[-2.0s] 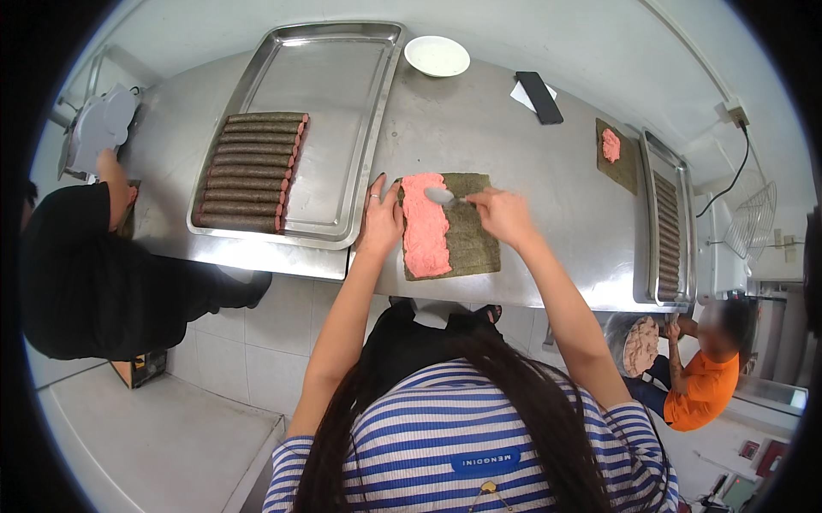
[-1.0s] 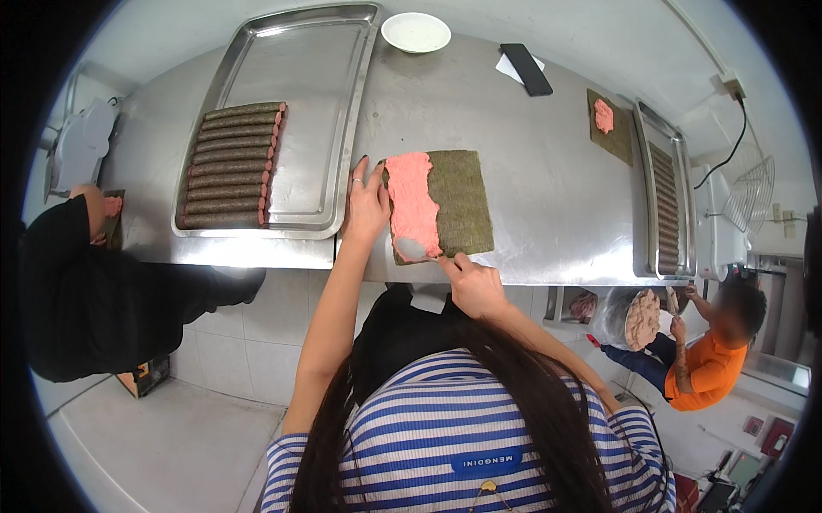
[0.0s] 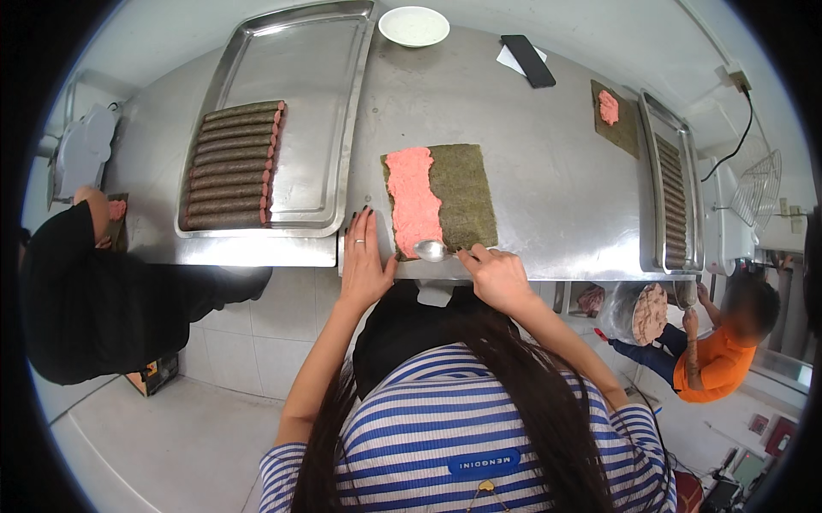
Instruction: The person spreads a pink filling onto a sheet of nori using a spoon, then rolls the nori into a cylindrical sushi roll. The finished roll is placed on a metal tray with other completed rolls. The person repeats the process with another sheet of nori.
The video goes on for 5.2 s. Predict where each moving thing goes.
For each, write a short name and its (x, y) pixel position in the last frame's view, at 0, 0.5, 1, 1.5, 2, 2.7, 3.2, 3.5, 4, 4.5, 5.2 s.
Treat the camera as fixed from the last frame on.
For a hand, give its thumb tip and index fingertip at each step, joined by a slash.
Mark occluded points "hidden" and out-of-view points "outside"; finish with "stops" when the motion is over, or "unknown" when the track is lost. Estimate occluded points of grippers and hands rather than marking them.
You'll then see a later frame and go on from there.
metal spoon: (447, 253) (475, 241) (453, 232) (446, 167) (443, 168) (452, 159) (456, 222) (462, 253) (461, 231) (448, 217) (446, 173)
left hand: (391, 257)/(371, 214) (391, 257)/(371, 213) (392, 257)/(371, 213) (391, 256)/(372, 212) (391, 257)/(372, 213) (486, 281)/(486, 238) (491, 286)/(483, 241) (490, 275)/(488, 236) (485, 275)/(490, 243) (483, 274)/(492, 248) (491, 289)/(493, 252)
right hand: (478, 272)/(463, 253) (506, 250)/(492, 237) (484, 234)/(469, 228) (474, 169)/(460, 163) (472, 167)/(457, 163) (478, 168)/(470, 162) (486, 237)/(477, 228) (493, 269)/(485, 262) (490, 255)/(483, 239) (474, 252)/(472, 230) (470, 200)/(464, 181)

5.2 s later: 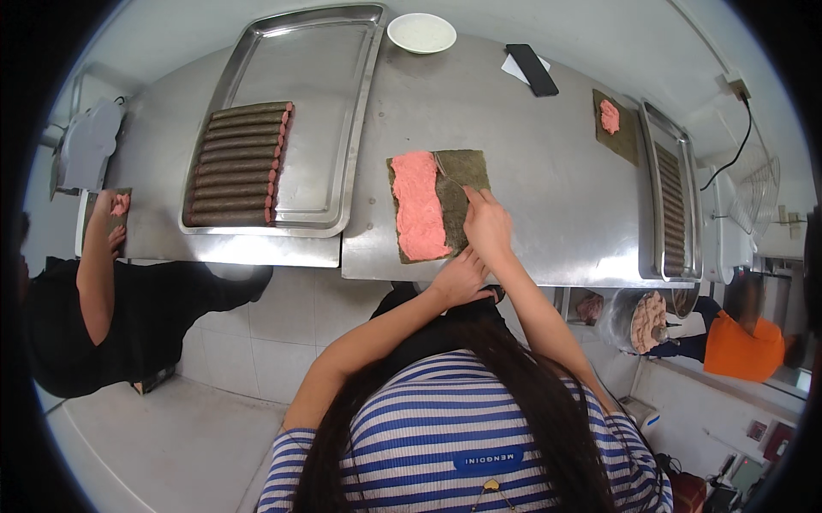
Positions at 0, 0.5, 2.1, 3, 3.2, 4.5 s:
metal spoon: (450, 178) (439, 180) (447, 147) (422, 175) (410, 182) (434, 183)
right hand: (473, 205)/(467, 186) (470, 206)/(458, 184) (479, 157)/(466, 149) (449, 203)/(440, 182) (440, 204)/(429, 185) (466, 197)/(450, 189)

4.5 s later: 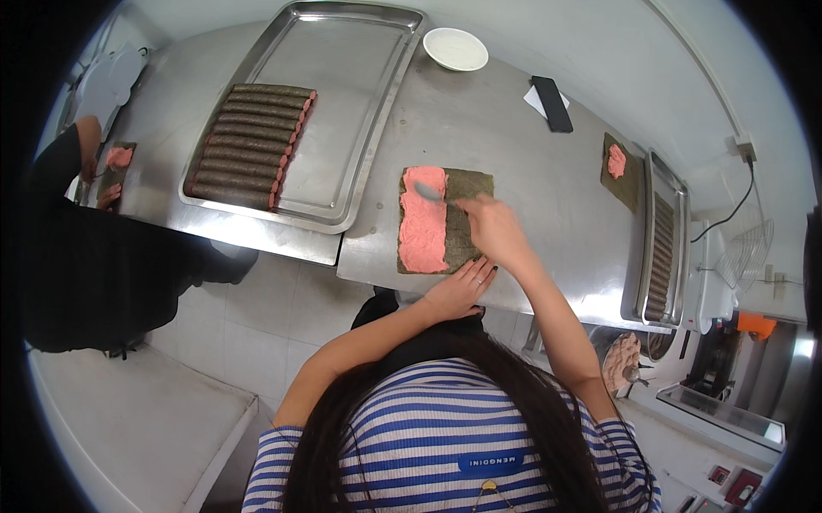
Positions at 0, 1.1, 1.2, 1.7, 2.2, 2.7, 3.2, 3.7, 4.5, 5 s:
metal spoon: (443, 199) (444, 235) (445, 237) (430, 269) (425, 277) (427, 280) (443, 268) (433, 260) (444, 267) (466, 262)
left hand: (482, 311)/(491, 272) (479, 314)/(486, 277) (480, 312)/(487, 276) (481, 298)/(492, 271) (477, 295)/(491, 269) (478, 296)/(492, 269) (479, 304)/(483, 280) (482, 309)/(490, 289) (482, 313)/(483, 283) (478, 311)/(487, 273)
right hand: (472, 218)/(457, 207) (477, 258)/(462, 240) (475, 261)/(462, 241) (464, 291)/(450, 272) (452, 306)/(440, 285) (456, 308)/(443, 289) (480, 286)/(465, 272) (467, 273)/(452, 259) (477, 276)/(463, 264) (495, 271)/(482, 262)

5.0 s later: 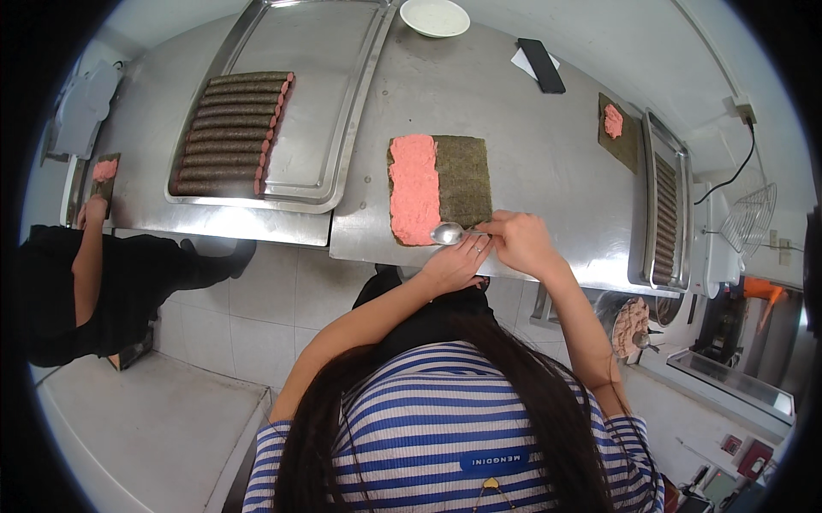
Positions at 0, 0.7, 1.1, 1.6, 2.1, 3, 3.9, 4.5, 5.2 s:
metal spoon: (464, 231) (445, 204) (440, 201) (442, 192) (425, 239) (416, 258) (443, 165) (435, 216) (433, 205)
right hand: (495, 238)/(480, 230) (486, 197)/(464, 193) (484, 190)/(458, 185) (479, 214)/(466, 197) (465, 263)/(448, 244) (457, 275)/(441, 257) (476, 184)/(461, 168) (481, 228)/(459, 215) (473, 217)/(454, 203)

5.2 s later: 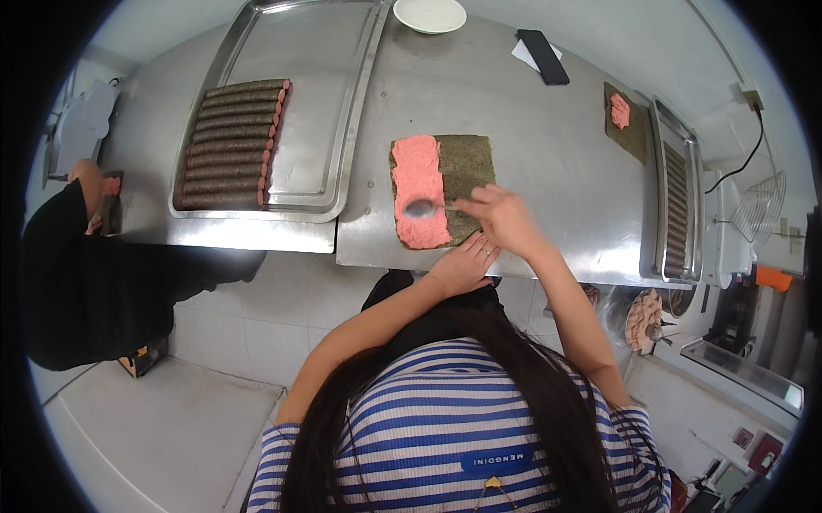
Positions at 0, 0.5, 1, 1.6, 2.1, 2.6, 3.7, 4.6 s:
metal spoon: (438, 206) (446, 212) (435, 229) (440, 230) (422, 254) (442, 247) (454, 223) (447, 220)
right hand: (480, 217)/(459, 204) (486, 234)/(468, 216) (481, 246)/(460, 227) (485, 256)/(466, 235) (459, 281)/(442, 260) (481, 271)/(467, 253) (496, 232)/(487, 223) (471, 213)/(469, 211)

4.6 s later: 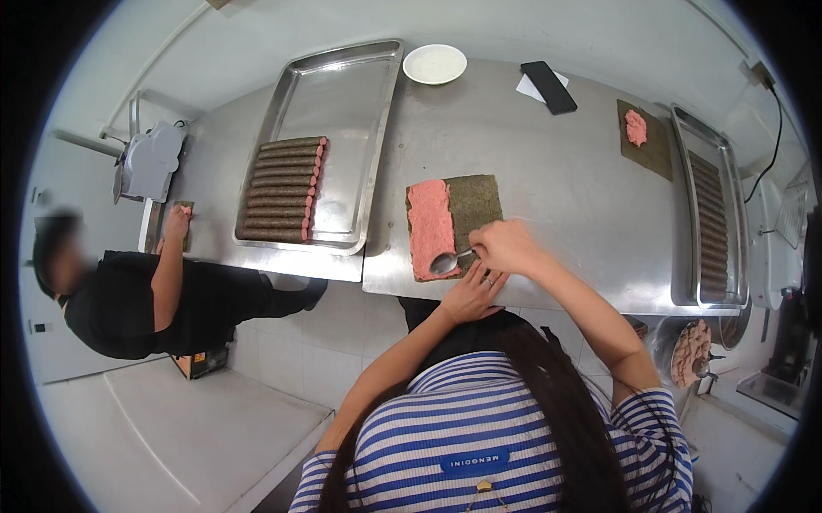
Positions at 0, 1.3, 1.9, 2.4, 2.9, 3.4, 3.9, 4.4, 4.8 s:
metal spoon: (460, 255) (457, 188) (457, 187) (426, 210) (430, 219) (428, 204) (437, 199) (445, 224) (450, 267)
right hand: (481, 248)/(481, 246) (482, 186)/(481, 186) (478, 203)/(482, 207) (448, 230)/(451, 229) (453, 239)/(455, 237) (445, 224)/(447, 225) (462, 210)/(454, 199) (473, 232)/(463, 222) (479, 276)/(462, 263)

